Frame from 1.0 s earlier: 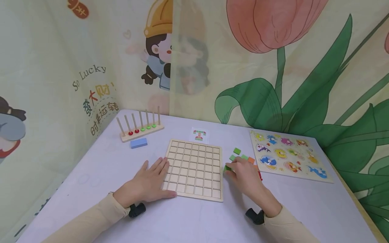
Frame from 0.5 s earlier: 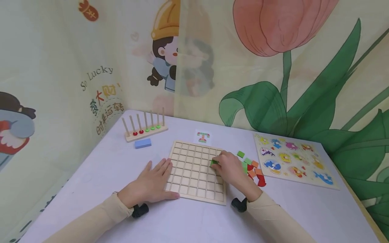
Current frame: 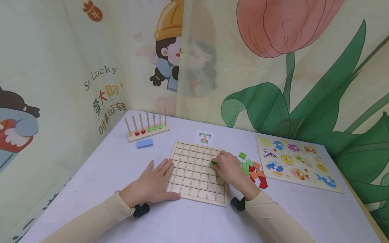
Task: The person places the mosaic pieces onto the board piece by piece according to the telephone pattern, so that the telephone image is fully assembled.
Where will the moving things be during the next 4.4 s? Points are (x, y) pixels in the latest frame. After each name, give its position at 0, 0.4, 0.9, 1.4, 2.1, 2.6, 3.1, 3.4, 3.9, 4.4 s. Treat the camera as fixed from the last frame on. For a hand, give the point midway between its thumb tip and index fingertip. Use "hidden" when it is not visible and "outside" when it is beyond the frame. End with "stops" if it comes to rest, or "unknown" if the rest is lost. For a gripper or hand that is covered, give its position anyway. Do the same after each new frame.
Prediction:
right hand: (211, 164) (210, 165) (213, 163) (246, 170) (263, 185) (261, 188) (259, 189) stops

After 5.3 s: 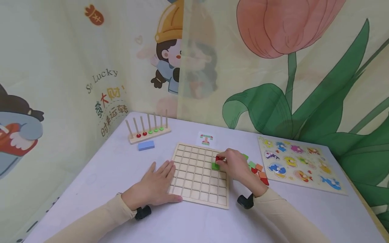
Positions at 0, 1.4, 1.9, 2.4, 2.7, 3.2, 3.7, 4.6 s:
right hand: (216, 161) (212, 161) (213, 158) (228, 161) (234, 168) (235, 177) (234, 178) (231, 171)

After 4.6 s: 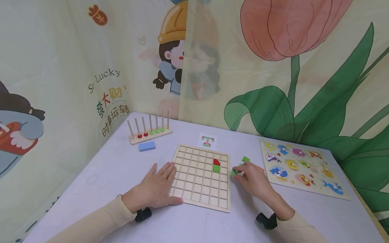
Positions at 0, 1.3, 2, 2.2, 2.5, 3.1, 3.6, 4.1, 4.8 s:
light green square tile: (233, 173) (209, 160) stops
light green square tile: hidden hidden hidden hidden (248, 184) (248, 184) (248, 183) (247, 184) (236, 175)
right hand: (233, 174) (208, 161) (207, 161) (208, 159) (218, 156) (246, 173) (246, 186) (245, 186) (234, 175)

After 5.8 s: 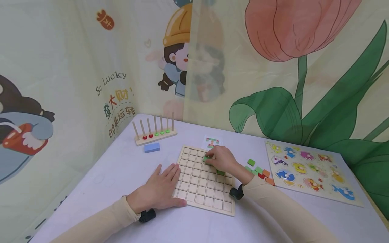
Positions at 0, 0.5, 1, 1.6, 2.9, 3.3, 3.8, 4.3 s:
light green square tile: (246, 170) (246, 170) (246, 170) (246, 170) (245, 169) (242, 167) (220, 163) (204, 159)
right hand: (204, 160) (204, 162) (205, 159) (236, 155) (243, 171) (241, 167) (220, 163) (202, 160)

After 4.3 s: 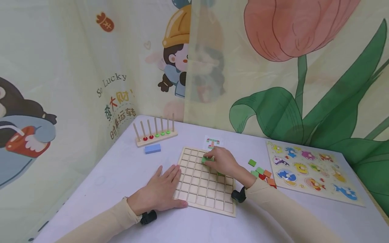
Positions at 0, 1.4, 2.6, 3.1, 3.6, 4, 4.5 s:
red quarter-circle tile: hidden hidden (261, 190) (261, 190) (261, 191) (260, 191) (233, 182)
right hand: (203, 161) (219, 148) (262, 190) (259, 190) (258, 193) (257, 193) (230, 184)

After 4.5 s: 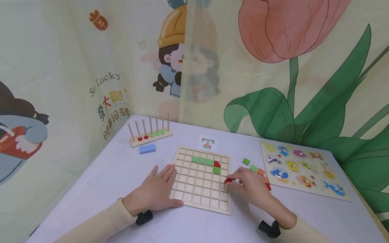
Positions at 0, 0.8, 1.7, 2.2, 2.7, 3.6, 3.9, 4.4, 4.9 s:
red quarter-circle tile: (229, 181) (193, 156) (189, 157) stops
right hand: (225, 182) (189, 159) (184, 160) (184, 160) (190, 157) (239, 168) (245, 176) (244, 180) (243, 180)

